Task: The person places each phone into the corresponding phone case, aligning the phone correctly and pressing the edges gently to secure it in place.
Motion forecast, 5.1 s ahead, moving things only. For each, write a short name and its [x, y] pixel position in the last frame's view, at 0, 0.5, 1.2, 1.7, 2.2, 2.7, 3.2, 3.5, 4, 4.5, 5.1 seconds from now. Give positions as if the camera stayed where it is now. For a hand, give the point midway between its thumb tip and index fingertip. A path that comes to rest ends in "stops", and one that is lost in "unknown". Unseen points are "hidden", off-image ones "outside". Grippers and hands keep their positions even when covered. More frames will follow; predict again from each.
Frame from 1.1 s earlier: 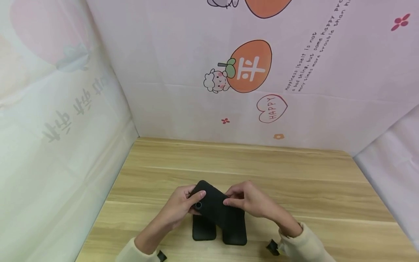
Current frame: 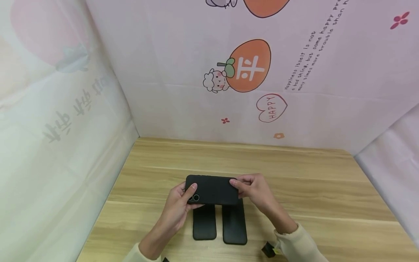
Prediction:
phone in black case: [212, 190] [213, 190] [209, 188] [206, 186] [207, 185] [206, 186] [206, 185] [205, 185] [208, 194] [205, 206] [189, 197]
left hand: [203, 182] [204, 183] [200, 181] [197, 179] [197, 179] [197, 179] [197, 178] [197, 178] [201, 184] [204, 190] [189, 193]
right hand: [235, 184] [235, 184] [232, 191] [227, 198] [229, 197] [229, 196] [229, 196] [230, 198] [226, 193] [215, 201] [200, 198]

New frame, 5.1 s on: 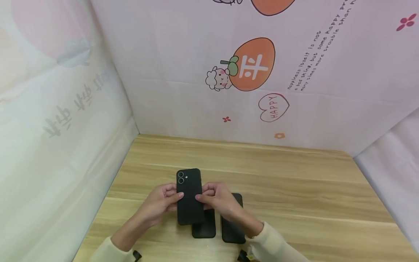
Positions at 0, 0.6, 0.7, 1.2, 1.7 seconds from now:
phone in black case: [190, 196] [177, 206] stops
left hand: [189, 192] [177, 202] stops
right hand: [201, 197] [190, 204] stops

